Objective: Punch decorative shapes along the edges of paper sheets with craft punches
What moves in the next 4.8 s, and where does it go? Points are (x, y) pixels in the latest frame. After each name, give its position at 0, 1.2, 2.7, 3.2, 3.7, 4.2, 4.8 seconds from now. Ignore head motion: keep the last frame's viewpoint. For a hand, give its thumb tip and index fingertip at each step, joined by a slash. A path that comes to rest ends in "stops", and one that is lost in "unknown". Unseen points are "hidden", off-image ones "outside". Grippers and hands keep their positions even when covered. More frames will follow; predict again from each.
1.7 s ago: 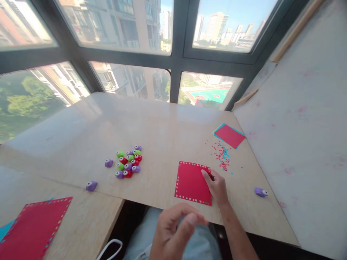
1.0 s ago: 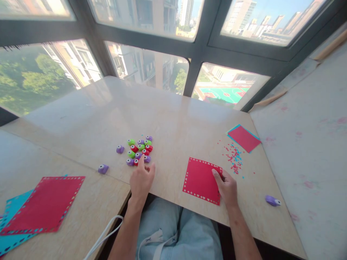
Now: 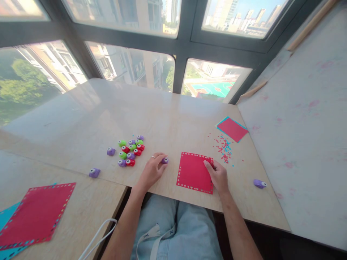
purple craft punch: (165, 160) (178, 157) stops
left hand: (165, 164)/(168, 157) (177, 160)/(178, 157) (173, 155)/(170, 159) (180, 157)/(174, 166) stops
right hand: (206, 162)/(207, 169) (206, 159)/(204, 164) (204, 159)/(203, 165) (204, 158)/(201, 162) (203, 160)/(201, 165) stops

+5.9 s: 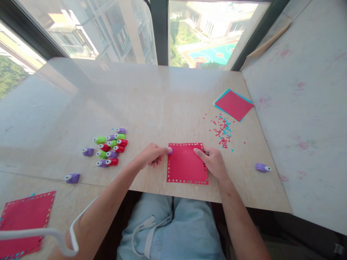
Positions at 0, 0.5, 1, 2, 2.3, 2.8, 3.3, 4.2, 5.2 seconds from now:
left hand: (172, 150)/(162, 160) (172, 150)/(162, 160) (172, 150)/(161, 159) (172, 151)/(162, 157) (174, 151)/(163, 158) (173, 150)/(164, 157) (173, 150)/(164, 157) (172, 145)/(163, 153) (165, 146)/(160, 156)

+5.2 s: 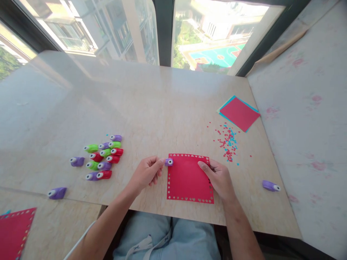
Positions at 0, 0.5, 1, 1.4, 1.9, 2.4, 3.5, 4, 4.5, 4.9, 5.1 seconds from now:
purple craft punch: (169, 162) (169, 162) (169, 163) (170, 163) (170, 161) (170, 162) (169, 162) (164, 162) (163, 160) (142, 159) (169, 166)
left hand: (166, 159)/(160, 169) (170, 158)/(162, 169) (172, 155)/(165, 168) (173, 155)/(166, 168) (172, 159)/(165, 169) (173, 159)/(166, 170) (173, 159)/(164, 170) (169, 159)/(159, 166) (166, 165)/(163, 159) (144, 160)/(141, 165) (169, 171)/(167, 167)
right hand: (200, 163)/(198, 168) (200, 163)/(198, 168) (200, 164)/(197, 166) (200, 164)/(197, 166) (199, 164)/(196, 166) (199, 165)/(197, 166) (201, 165)/(200, 170) (207, 168)/(207, 173) stops

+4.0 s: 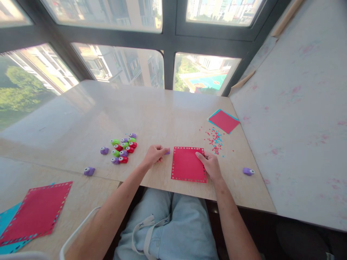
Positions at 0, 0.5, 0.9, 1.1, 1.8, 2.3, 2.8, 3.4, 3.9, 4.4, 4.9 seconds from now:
red paper sheet with punched border: (189, 165) (187, 165) (186, 166) (187, 165) (187, 166) (187, 166) (182, 158) (186, 166) stops
purple craft punch: (167, 151) (166, 151) (152, 145) (170, 147) (250, 170) stops
left hand: (170, 148)/(163, 154) (168, 153)/(166, 151) (154, 145)/(151, 150) (170, 147)/(169, 149) (249, 183)/(244, 182) (252, 180)/(248, 179) (212, 167)/(209, 172) (170, 160)/(169, 153) (168, 145)/(173, 139) (202, 140)/(206, 141) (194, 134)/(190, 139)

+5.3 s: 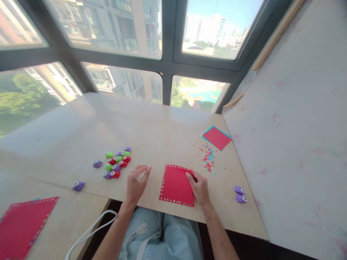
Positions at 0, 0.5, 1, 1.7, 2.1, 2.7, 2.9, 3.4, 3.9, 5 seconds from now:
red craft punch: (115, 175) (114, 175) (120, 179) (130, 176) (148, 172) (159, 170) (159, 170) (162, 171) stops
left hand: (150, 168)/(150, 170) (115, 177)/(111, 174) (122, 178)/(119, 177) (134, 176)/(131, 171) (147, 175)/(152, 168) (157, 174)/(162, 167) (158, 174)/(162, 167) (160, 175)/(164, 170) stops
right hand: (189, 173)/(189, 180) (187, 173)/(189, 179) (186, 173)/(190, 180) (187, 172)/(190, 179) (186, 172)/(189, 180) (187, 170)/(189, 177) (187, 170)/(189, 178) (186, 170)/(188, 177) (185, 169)/(187, 176) (185, 167)/(185, 176)

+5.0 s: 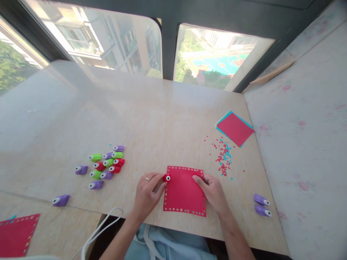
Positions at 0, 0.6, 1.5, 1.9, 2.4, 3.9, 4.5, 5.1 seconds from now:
left hand: (164, 182)/(166, 175) (167, 179)/(167, 173) (166, 180)/(168, 174) (168, 179)/(168, 174) (167, 179)/(168, 172) (172, 172)/(164, 177) (173, 175)/(165, 178) (175, 175)/(165, 179)

